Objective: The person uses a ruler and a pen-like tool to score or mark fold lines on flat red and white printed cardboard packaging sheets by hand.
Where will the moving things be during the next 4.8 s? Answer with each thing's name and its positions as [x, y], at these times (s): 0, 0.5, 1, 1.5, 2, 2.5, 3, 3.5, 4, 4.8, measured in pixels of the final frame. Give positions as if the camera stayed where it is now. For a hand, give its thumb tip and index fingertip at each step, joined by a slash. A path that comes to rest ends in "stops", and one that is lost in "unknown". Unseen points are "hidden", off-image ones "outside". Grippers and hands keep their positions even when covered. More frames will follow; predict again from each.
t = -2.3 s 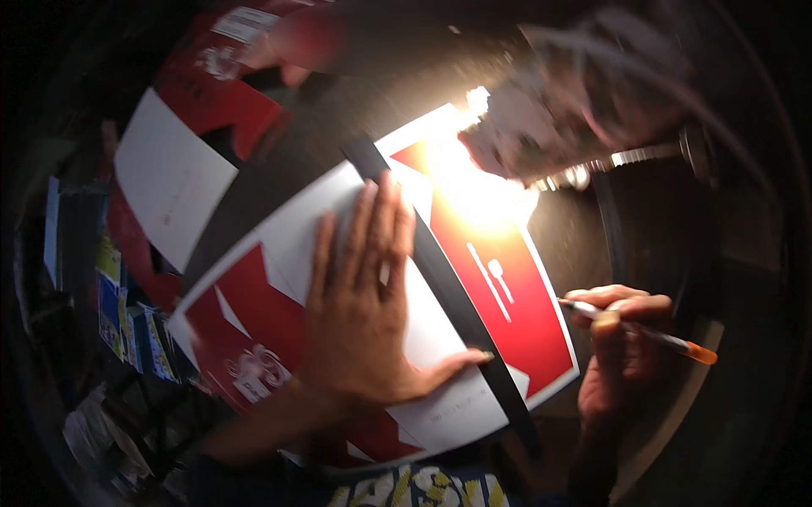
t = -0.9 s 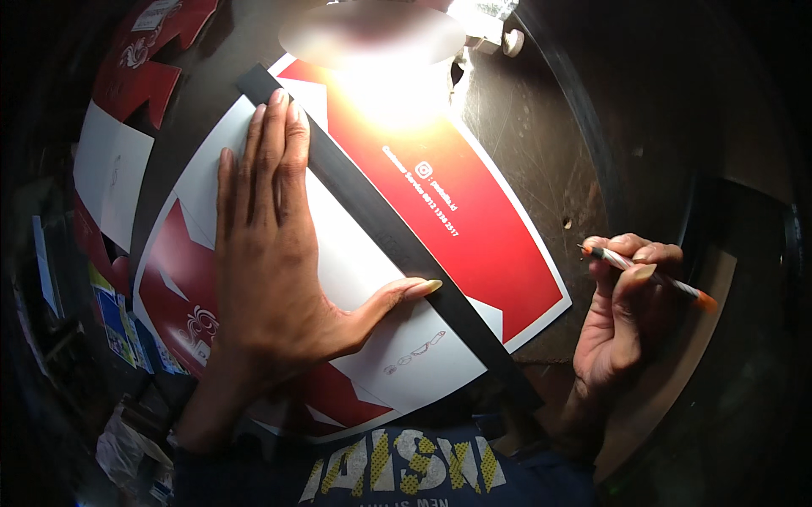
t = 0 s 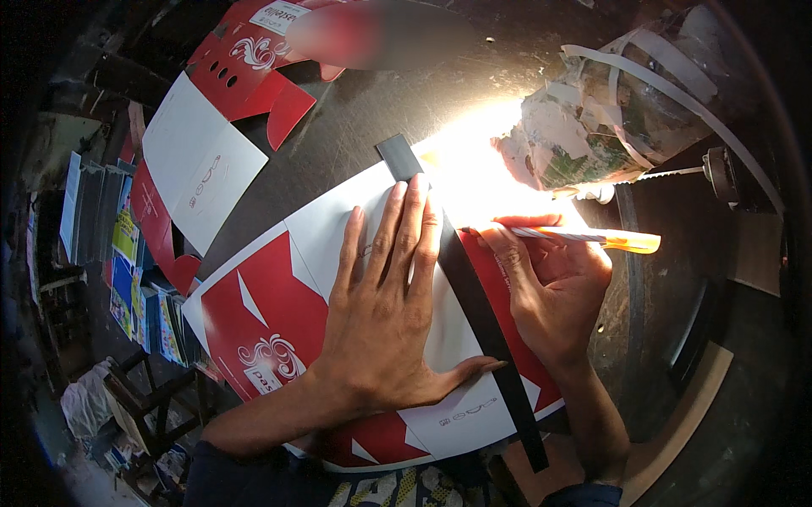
orange and white pen: [565, 236] [565, 236] [661, 301] [593, 393] [589, 408] [583, 417] [630, 364] [534, 202] [513, 181] [567, 270]
right hand: [493, 235]/[497, 216] [482, 232]/[491, 222] [594, 277]/[616, 262] [532, 383]/[551, 374] [527, 386]/[546, 383] [525, 383]/[542, 385] [584, 356]/[600, 343] [461, 195]/[455, 167] [448, 165]/[445, 145] [508, 272]/[507, 266]

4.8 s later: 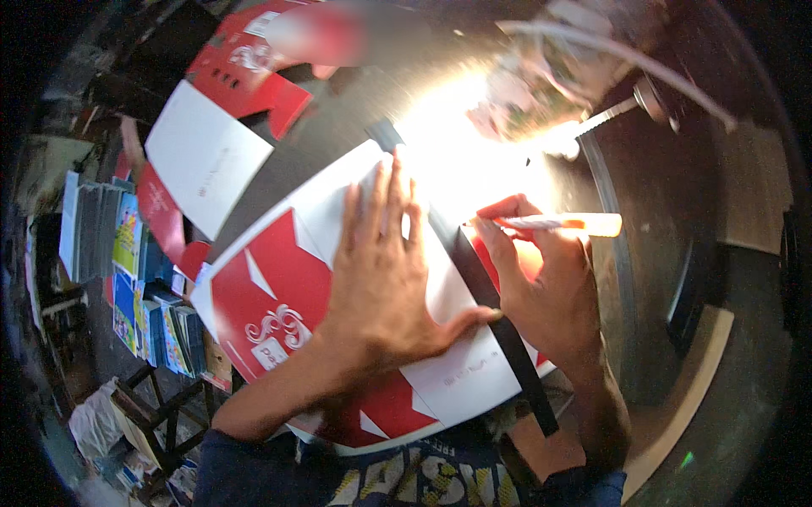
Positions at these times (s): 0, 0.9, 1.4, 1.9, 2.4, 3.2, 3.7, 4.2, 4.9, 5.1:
uncut red and white printed sheet: [374, 285] [374, 285] [374, 285] [374, 285] [374, 285] [383, 275] [401, 248] [443, 234] [460, 201] [480, 190]
orange and white pen: [546, 223] [588, 409] [490, 212] [417, 86] [683, 305] [648, 419] [649, 305] [641, 340] [626, 368] [634, 386]
black straightedge strip: [469, 269] [469, 269] [469, 269] [469, 269] [461, 307] [568, 264] [614, 242] stops
long steel ruler: [615, 228] [615, 228] [615, 228] [615, 228] [615, 228] [615, 228] [615, 228] [636, 297] [610, 236] [567, 291]
left hand: [486, 306]/[408, 176] [453, 301]/[415, 171] [462, 300]/[416, 172] [489, 315]/[402, 184] [460, 328]/[384, 219] [427, 312]/[364, 199] [387, 249]/[378, 143] [350, 245]/[356, 171] [329, 239]/[322, 163] [340, 210]/[339, 157]
right hand: [491, 230]/[490, 226] [549, 390]/[554, 384] [489, 244]/[486, 231] [400, 123]/[395, 102] [649, 310]/[628, 284] [622, 403]/[640, 388] [619, 301]/[645, 293] [613, 328]/[628, 339] [619, 354]/[636, 355] [614, 365]/[642, 362]

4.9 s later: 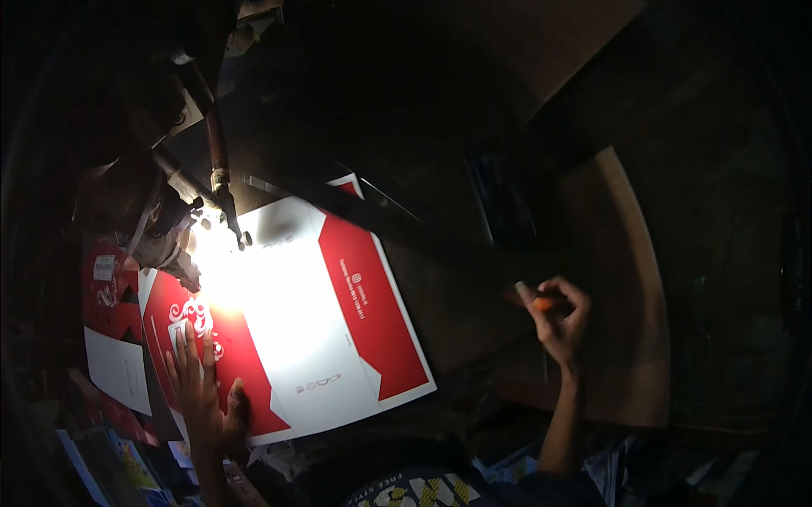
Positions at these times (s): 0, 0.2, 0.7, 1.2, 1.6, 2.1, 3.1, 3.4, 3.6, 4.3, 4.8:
uncut red and white printed sheet: [273, 317] [277, 300] stops
orange and white pen: [546, 304] [577, 305] [551, 252] [549, 332] [579, 326] [567, 325] [590, 325] [591, 324] [593, 328] [572, 336] [566, 336]
long steel ruler: [412, 234] [424, 295] [422, 326] [423, 330] [442, 333] [373, 391] [351, 393] [350, 393] [353, 392] [414, 383] [416, 381]
left hand: [239, 380]/[205, 335] [230, 361]/[212, 321] [216, 358]/[203, 315] [219, 359]/[199, 312] [216, 387]/[190, 345] [295, 408]/[283, 372] [310, 420]/[307, 393] [309, 421]/[304, 391] [312, 418]/[308, 390] [282, 415]/[284, 402] [275, 419]/[274, 399]
right hand: [530, 297]/[547, 287] [543, 302]/[570, 279] [506, 272]/[557, 200] [519, 332]/[537, 300] [544, 317]/[567, 311] [530, 312]/[554, 303] [544, 317]/[569, 311] [543, 317]/[568, 309] [546, 318]/[571, 310] [525, 335]/[552, 321] [520, 334]/[540, 296]

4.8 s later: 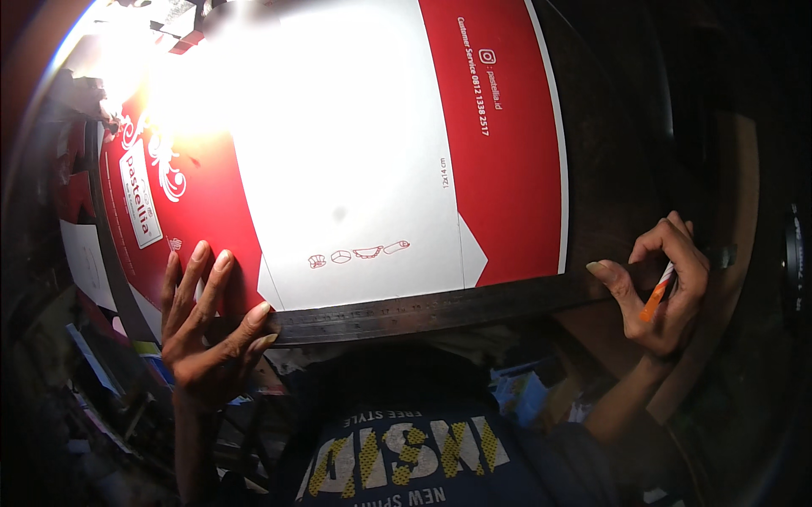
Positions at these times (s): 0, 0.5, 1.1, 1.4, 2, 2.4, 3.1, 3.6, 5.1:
uncut red and white printed sheet: [266, 152] [292, 140] [311, 307] [297, 305] [288, 303] stops
orange and white pen: [660, 292] [647, 283] [645, 258] [648, 259] [655, 265] [657, 269] [660, 268] [659, 267] [645, 276]
long steel ruler: [469, 307] [457, 296] [433, 250] [426, 253] [418, 263] [416, 263] [424, 266] [419, 269] [440, 270]
left hand: [267, 330]/[264, 306] [176, 167]/[163, 137] [237, 319]/[179, 260] [258, 276]/[247, 230] [267, 287]/[269, 253] [265, 292]/[268, 258] [273, 292]/[269, 259] [268, 295]/[266, 261] [237, 285]/[242, 258]
right hand: [601, 266]/[646, 228] [600, 262]/[644, 224] [599, 235]/[643, 213] [600, 232]/[632, 218] [602, 231]/[632, 243] [602, 234]/[633, 243] [610, 234]/[637, 243] [607, 235]/[635, 243] [586, 245]/[624, 247]

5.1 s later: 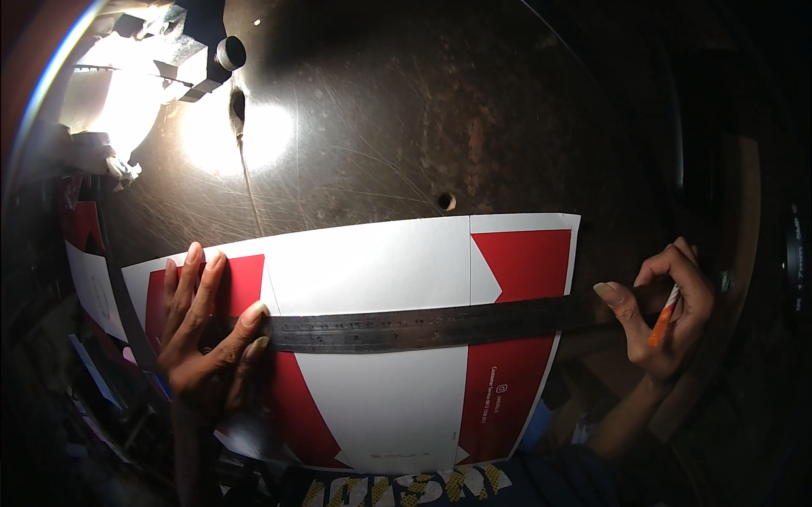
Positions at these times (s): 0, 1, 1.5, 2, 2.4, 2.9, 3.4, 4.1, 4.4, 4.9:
uncut red and white printed sheet: [317, 361] [266, 253] [286, 255] stops
die-cut red and white box blank: [89, 266] [89, 266] [79, 275] [125, 210] [94, 246] [171, 283] [248, 288] stops
orange and white pen: [665, 316] [683, 268] [675, 246] [681, 201] [668, 224] [663, 219] [717, 280] [704, 287] stops
long steel ruler: [476, 323] [588, 89] [559, 47] [591, 68] [595, 71] [599, 76] [637, 92] [558, 277] [564, 277] [543, 296]
left hand: [256, 331]/[262, 306] [187, 246]/[150, 190] [148, 335]/[121, 314] [111, 308]/[115, 312] [80, 330]/[72, 326] [203, 391]/[202, 373] [348, 500]/[353, 489] [314, 348]/[241, 261] [314, 353]/[243, 264] [306, 349]/[234, 267]
right hand: [610, 287]/[646, 288] [668, 233]/[662, 240] [664, 215]/[659, 211] [659, 176]/[667, 174] [644, 196]/[658, 207] [637, 194]/[652, 208] [704, 250]/[702, 250] [671, 272]/[700, 253] [673, 271]/[693, 244] [666, 274]/[695, 244]

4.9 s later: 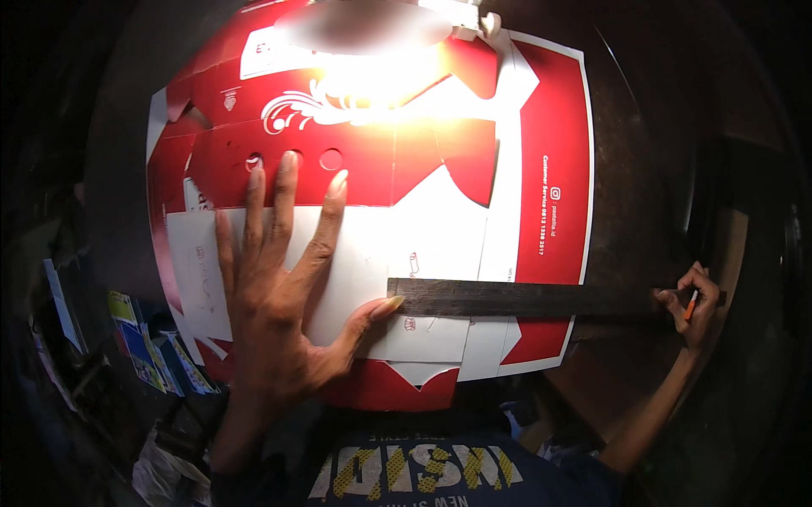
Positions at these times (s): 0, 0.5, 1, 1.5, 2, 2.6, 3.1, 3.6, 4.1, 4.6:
uncut red and white printed sheet: [374, 209] [374, 209] [374, 209] [374, 209] [374, 209] [374, 209] [374, 209] [374, 209] [374, 209] [382, 189]
die-cut red and white box blank: [330, 222] [330, 222] [330, 222] [178, 224] [233, 255] [243, 245] [244, 248] [246, 237] [148, 102] [205, 20]
orange and white pen: [691, 304] [693, 309] [693, 307] [700, 318] [684, 323] [675, 323] [673, 320] [684, 331] [667, 288] [698, 344]
long steel ruler: [558, 300] [554, 308] [554, 293] [583, 253] [561, 262] [547, 276] [531, 280] [562, 249] [632, 145] [666, 209]
left hand: [377, 297]/[333, 190] [366, 296]/[329, 190] [299, 416]/[279, 329] [166, 383]/[157, 341] [364, 331]/[338, 257] [351, 332]/[349, 284] [346, 332]/[344, 283] [345, 388]/[329, 318] [126, 223]/[146, 174] [300, 157]/[259, 85]
right hand: [663, 296]/[691, 273] [667, 300]/[691, 276] [665, 294]/[693, 274] [686, 297]/[693, 305] [671, 304]/[681, 308] [649, 303]/[669, 310] [646, 304]/[677, 289] [662, 301]/[673, 320] [666, 255]/[664, 275] [695, 306]/[695, 318]

